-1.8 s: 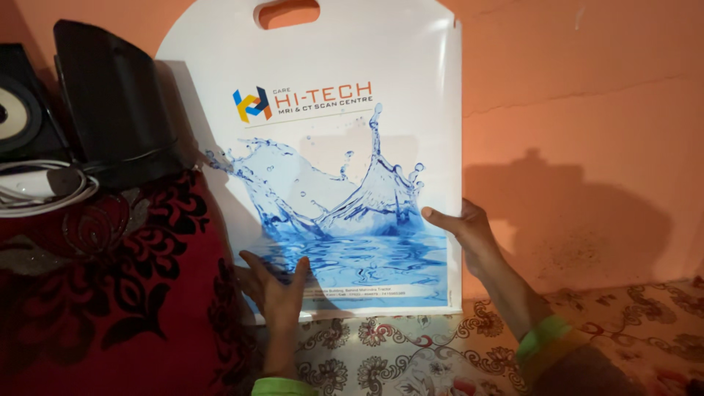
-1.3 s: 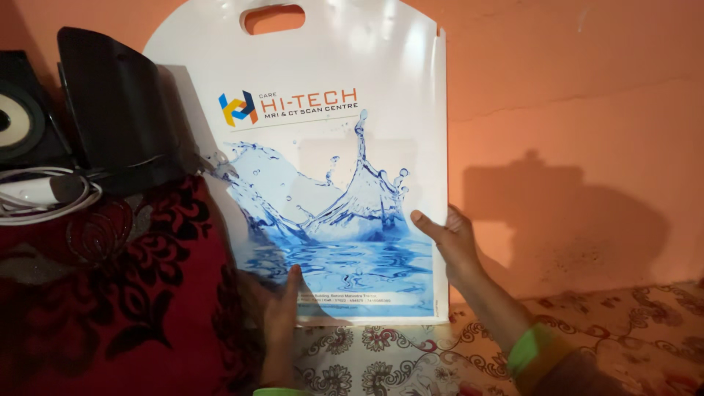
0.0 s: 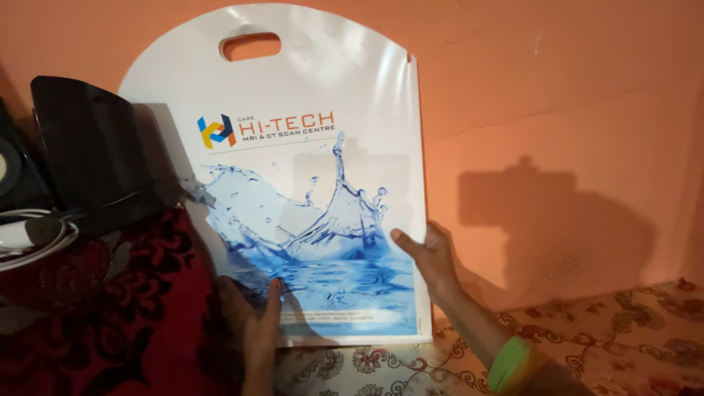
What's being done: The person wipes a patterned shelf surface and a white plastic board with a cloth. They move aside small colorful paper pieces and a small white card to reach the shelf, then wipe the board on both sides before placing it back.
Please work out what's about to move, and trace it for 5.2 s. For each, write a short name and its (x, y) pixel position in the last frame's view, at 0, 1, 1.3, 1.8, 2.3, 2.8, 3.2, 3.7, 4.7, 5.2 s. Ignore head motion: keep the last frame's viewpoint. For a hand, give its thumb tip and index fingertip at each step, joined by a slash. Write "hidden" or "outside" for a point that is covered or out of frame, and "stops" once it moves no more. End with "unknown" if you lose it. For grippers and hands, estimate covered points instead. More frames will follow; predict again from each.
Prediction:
white plastic board with blue water splash print: (286, 189) (286, 192) (288, 200) (288, 203) (292, 206) (285, 205) (282, 206) (276, 211) (276, 203) (276, 203)
left hand: (277, 283)/(223, 278) (260, 235)/(206, 228) (256, 228)/(203, 219) (254, 214)/(212, 207) (262, 244)/(206, 231) (259, 264)/(211, 265) (262, 285)/(222, 283) (289, 296)/(238, 283) (424, 372)/(380, 319) outside/(336, 395)
right hand: (396, 231)/(397, 227) (397, 234)/(403, 231) (396, 238)/(418, 212) (391, 236)/(431, 188) (393, 237)/(432, 184) (399, 254)/(421, 220) (400, 266)/(423, 224) (406, 274)/(430, 218) (592, 366)/(575, 332) outside

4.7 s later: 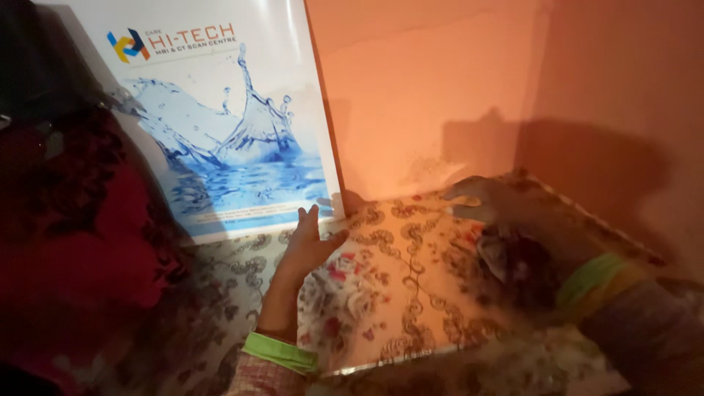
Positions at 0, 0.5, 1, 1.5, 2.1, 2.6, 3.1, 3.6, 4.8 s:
maroon and white patterned cloth: (515, 262) (457, 267) (165, 333) (109, 242) (77, 147) (95, 255) (28, 239) outside outside
left hand: (344, 233)/(314, 205) (305, 284)/(278, 252) (165, 334)/(164, 295) (69, 272)/(66, 251) outside outside/(0, 269) outside outside outside
right hand: (457, 214)/(452, 197) (433, 254)/(444, 236) (161, 285)/(174, 259) (107, 238)/(103, 201) (99, 168)/(84, 121) (114, 259)/(88, 249) (73, 253)/(32, 242) (18, 264)/outside outside

